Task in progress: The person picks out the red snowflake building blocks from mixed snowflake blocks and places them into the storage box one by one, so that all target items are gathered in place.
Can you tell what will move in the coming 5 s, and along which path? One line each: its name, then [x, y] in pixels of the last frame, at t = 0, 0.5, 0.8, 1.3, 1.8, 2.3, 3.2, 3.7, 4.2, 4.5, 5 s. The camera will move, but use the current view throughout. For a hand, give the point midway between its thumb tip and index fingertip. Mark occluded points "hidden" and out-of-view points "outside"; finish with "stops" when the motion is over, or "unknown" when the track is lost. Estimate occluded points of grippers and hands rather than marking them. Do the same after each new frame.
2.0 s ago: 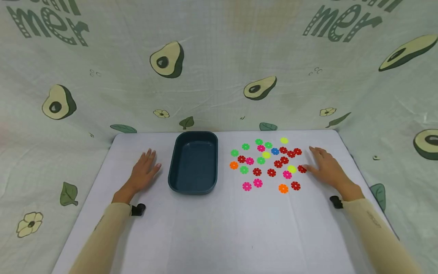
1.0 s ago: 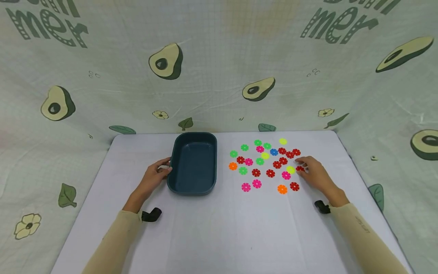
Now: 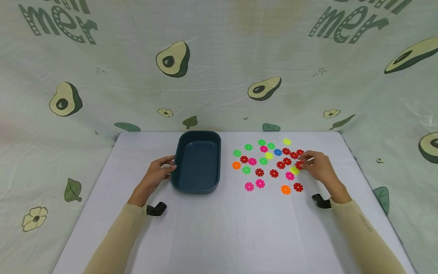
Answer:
red snowflake block: [299, 165] [265, 158] [244, 158] [216, 154] [198, 150] [191, 148] stops
right hand: [304, 164] [269, 156] [248, 156] [217, 152] [200, 148] [193, 147] [191, 147] [199, 145] [224, 154] [244, 161] [276, 173]

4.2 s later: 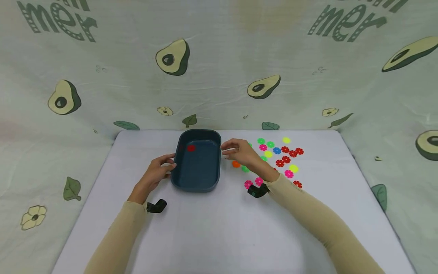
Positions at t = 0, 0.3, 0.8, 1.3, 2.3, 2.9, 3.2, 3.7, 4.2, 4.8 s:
red snowflake block: [298, 184] [298, 184] [298, 184] [298, 184] [299, 184] [294, 183] [279, 175] [244, 162] [212, 159] [192, 155]
right hand: [224, 152] [244, 159] [276, 171] [297, 175] [303, 185] [298, 182] [283, 175] [247, 162] [213, 158] [193, 154]

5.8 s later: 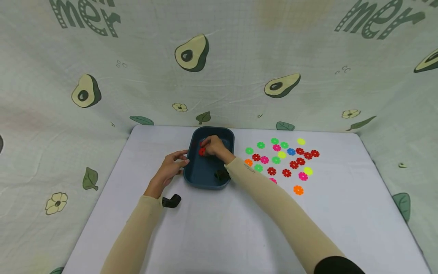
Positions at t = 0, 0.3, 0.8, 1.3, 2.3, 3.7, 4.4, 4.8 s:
right hand: [204, 152] [204, 151] [203, 151] [220, 151] [307, 153] [319, 153] stops

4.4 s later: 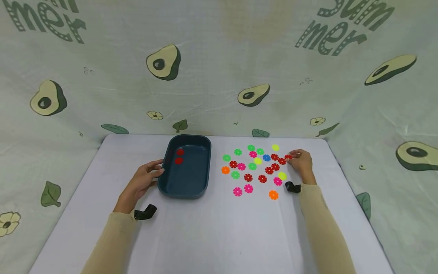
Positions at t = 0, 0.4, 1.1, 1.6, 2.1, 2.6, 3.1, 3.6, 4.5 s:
red snowflake block: [288, 158] [289, 157] [290, 158] [267, 157] [227, 163] [197, 165] [180, 166] [177, 166] [177, 169]
right hand: [294, 158] [293, 158] [295, 158] [272, 157] [230, 162] [199, 163] [179, 164] stops

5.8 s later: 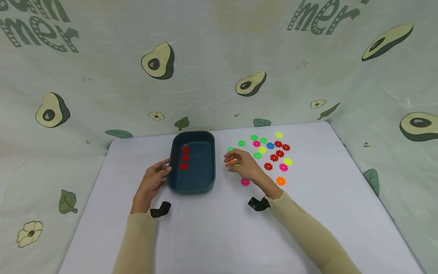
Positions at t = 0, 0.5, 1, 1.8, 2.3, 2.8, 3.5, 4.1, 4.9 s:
red snowflake block: [254, 167] [254, 167] [254, 167] [254, 167] [253, 166] [253, 166] [230, 161] [188, 168] [180, 174]
right hand: [227, 164] [261, 165] [275, 167] [261, 166] [256, 166] [254, 166] [233, 158] [188, 166] [179, 172]

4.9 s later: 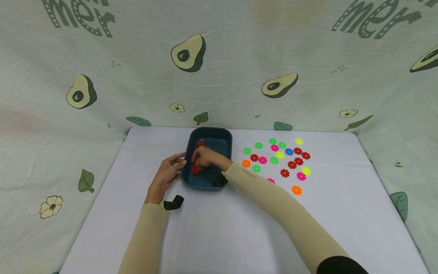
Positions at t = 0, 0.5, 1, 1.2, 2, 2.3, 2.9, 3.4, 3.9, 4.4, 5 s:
right hand: [195, 168] [195, 166] [199, 162] [207, 158] [258, 153] [262, 154] [258, 156] [256, 156] [255, 155] [253, 156] [252, 150]

